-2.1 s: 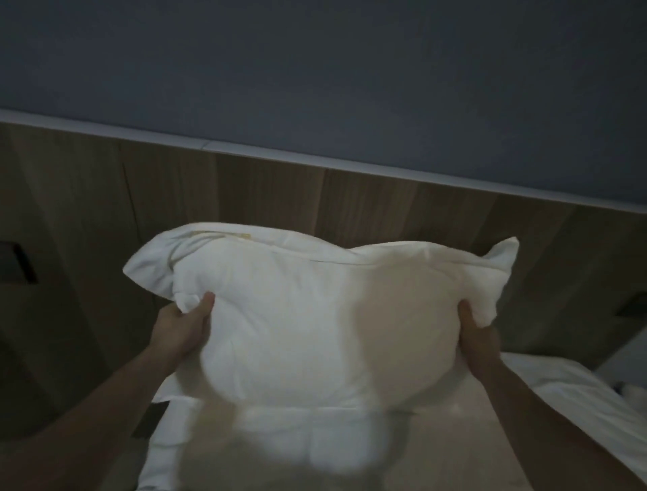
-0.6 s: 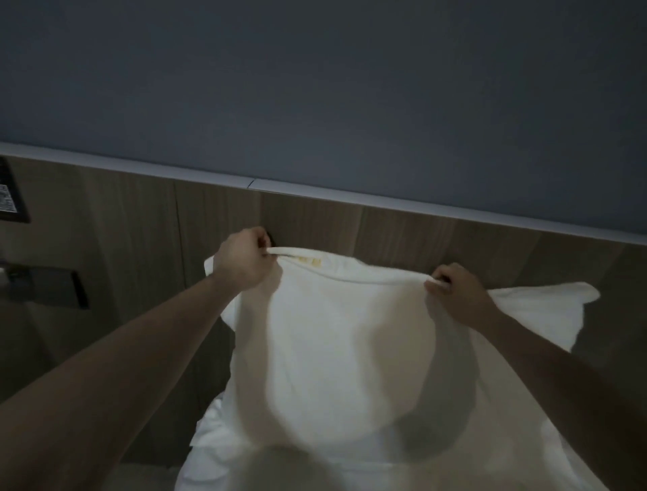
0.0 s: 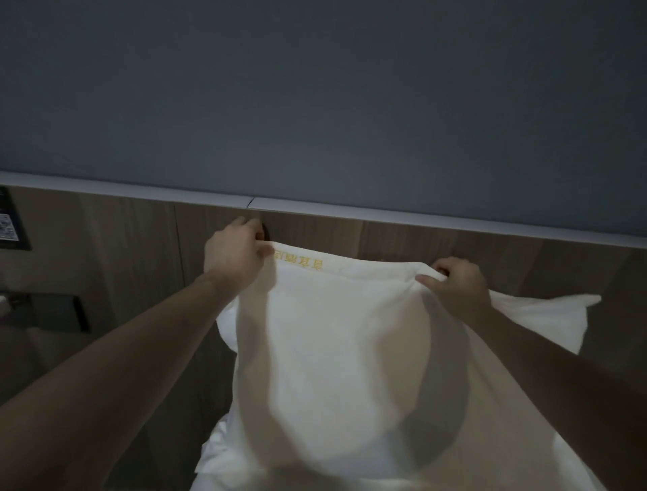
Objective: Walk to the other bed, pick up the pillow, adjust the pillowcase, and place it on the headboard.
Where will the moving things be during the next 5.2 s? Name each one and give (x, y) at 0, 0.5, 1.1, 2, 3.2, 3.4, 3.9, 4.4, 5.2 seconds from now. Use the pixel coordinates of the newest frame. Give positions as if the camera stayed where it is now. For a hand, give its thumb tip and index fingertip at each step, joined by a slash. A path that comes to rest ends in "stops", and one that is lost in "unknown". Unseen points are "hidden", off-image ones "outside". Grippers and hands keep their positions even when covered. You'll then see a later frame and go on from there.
white pillow with yellow lettering: (394, 373) (397, 377) (397, 378) (375, 368) (381, 373) (387, 382) (392, 386) (387, 376) (404, 368)
left hand: (269, 245)/(259, 242) (252, 357)/(238, 363) (248, 351)/(223, 346) (260, 248)/(252, 254) (264, 359)/(255, 387) (258, 357)/(249, 380) (250, 285)/(222, 262) (261, 245)/(256, 249) (250, 348)/(242, 382)
right hand: (419, 277)/(429, 278) (403, 333)/(417, 309) (415, 337)/(425, 314) (519, 293)/(551, 295) (569, 367)/(552, 393) (572, 379)/(554, 396) (436, 319)/(438, 303) (451, 284)/(448, 285) (450, 271)/(452, 275)

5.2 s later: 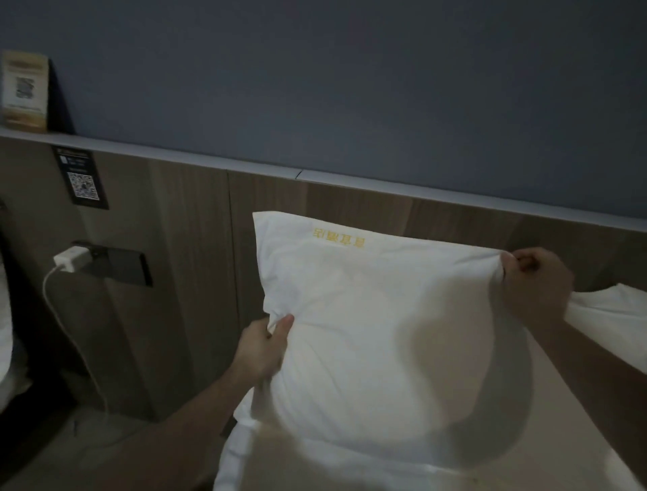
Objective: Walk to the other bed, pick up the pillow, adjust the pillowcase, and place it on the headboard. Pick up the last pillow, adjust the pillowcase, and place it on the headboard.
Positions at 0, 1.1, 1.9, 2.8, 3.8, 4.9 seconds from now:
white pillow with yellow lettering: (445, 354) (414, 359) stops
left hand: (290, 316)/(281, 346) (306, 332)/(296, 351) (256, 411)/(258, 394) outside/(16, 349) unknown
right hand: (507, 258)/(509, 263) (605, 410)/(593, 433) (408, 455)/(418, 429) outside/(161, 478) unknown

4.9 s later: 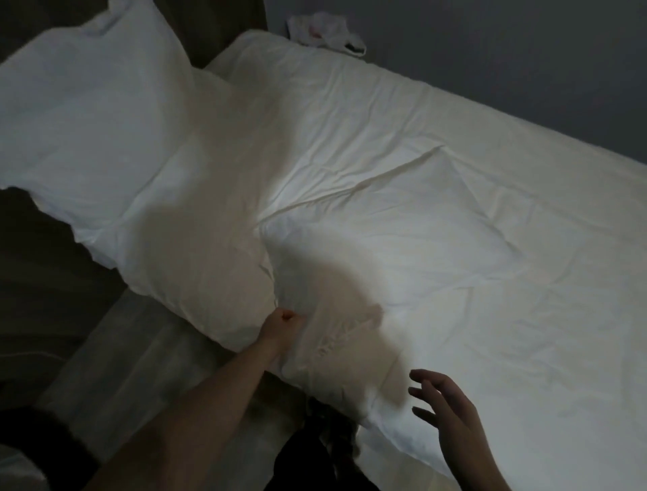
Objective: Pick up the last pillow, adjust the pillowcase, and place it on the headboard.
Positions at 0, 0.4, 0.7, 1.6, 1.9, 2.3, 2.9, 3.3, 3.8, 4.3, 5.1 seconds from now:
white pillow with yellow lettering: (379, 248) (379, 244) (386, 251) (544, 413) (546, 469) outside outside outside outside outside outside
left hand: (309, 315)/(301, 322) (326, 292)/(290, 298) (353, 298)/(340, 289) outside outside outside unknown
right hand: (424, 385)/(410, 379) (418, 360)/(410, 354) (437, 359)/(437, 348) outside outside outside outside outside outside outside outside

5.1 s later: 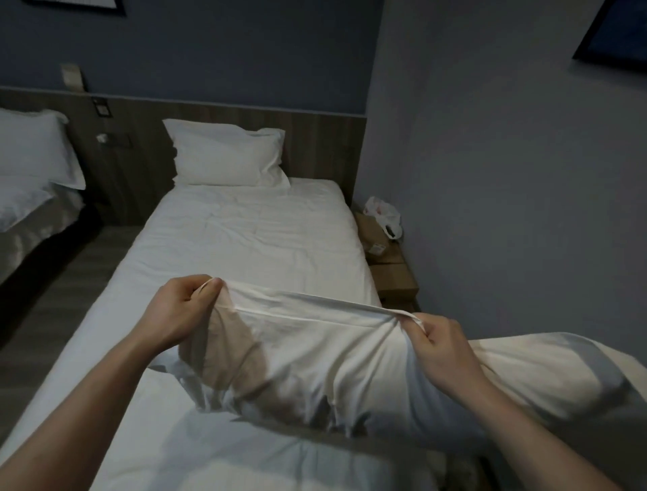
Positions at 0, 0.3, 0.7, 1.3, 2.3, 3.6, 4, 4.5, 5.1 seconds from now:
white pillow with yellow lettering: (389, 377) (424, 324) (472, 316) (436, 265) (379, 161) (357, 152) (356, 150) (339, 150) (325, 155)
left hand: (218, 279)/(200, 305) (272, 258)/(266, 278) (343, 272)/(348, 283) (353, 220)/(355, 228) (299, 119)/(305, 123) (299, 123)/(303, 126) (299, 127)/(303, 129) (290, 126)/(292, 128) (279, 147)/(270, 148)
right hand: (403, 314)/(428, 342) (434, 271)/(462, 286) (485, 266)/(512, 274) (451, 207)/(479, 210) (376, 112)/(392, 114) (358, 122)/(369, 122) (352, 127)/(361, 129) (335, 132)/(338, 138) (321, 136)/(321, 134)

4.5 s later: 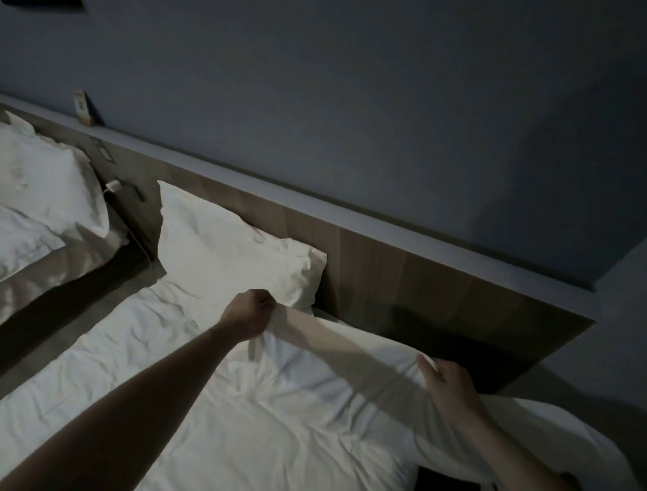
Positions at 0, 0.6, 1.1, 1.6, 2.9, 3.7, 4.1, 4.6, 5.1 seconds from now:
white pillow with yellow lettering: (235, 258) (235, 258) (235, 258) (233, 262) (213, 262) (225, 262) stops
white pillow with yellow lettering: (420, 400) (394, 341) (365, 335) (287, 309) stops
left hand: (270, 305)/(274, 314) (277, 306)/(265, 296) (290, 298)/(285, 300) (251, 296)/(250, 315) (245, 296)/(231, 292) (245, 294)/(226, 286) (242, 301)/(222, 296) (234, 288)/(216, 276) (225, 296)/(209, 281)
right hand: (418, 357)/(421, 380) (396, 308)/(401, 300) (326, 297)/(339, 289) (274, 258)/(278, 236) (243, 258)/(247, 248) (248, 236)/(251, 241) (253, 247)/(256, 238) (244, 218)/(245, 224) (253, 215)/(265, 223)

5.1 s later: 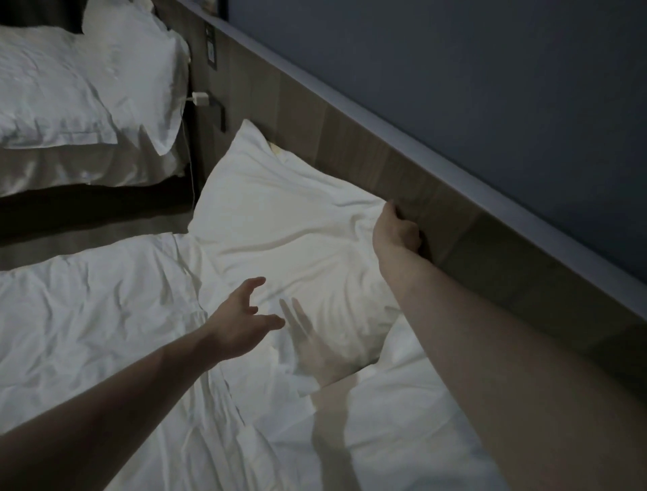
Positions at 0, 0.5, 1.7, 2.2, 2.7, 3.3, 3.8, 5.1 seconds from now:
white pillow with yellow lettering: (399, 430) (399, 430) outside outside outside hidden hidden hidden
left hand: (281, 317)/(265, 276) (328, 345)/(329, 296) (570, 406)/(558, 406) (538, 423)/(477, 332) outside/(406, 479) unknown
right hand: (393, 203)/(395, 225) (469, 391)/(476, 343) outside outside outside unknown

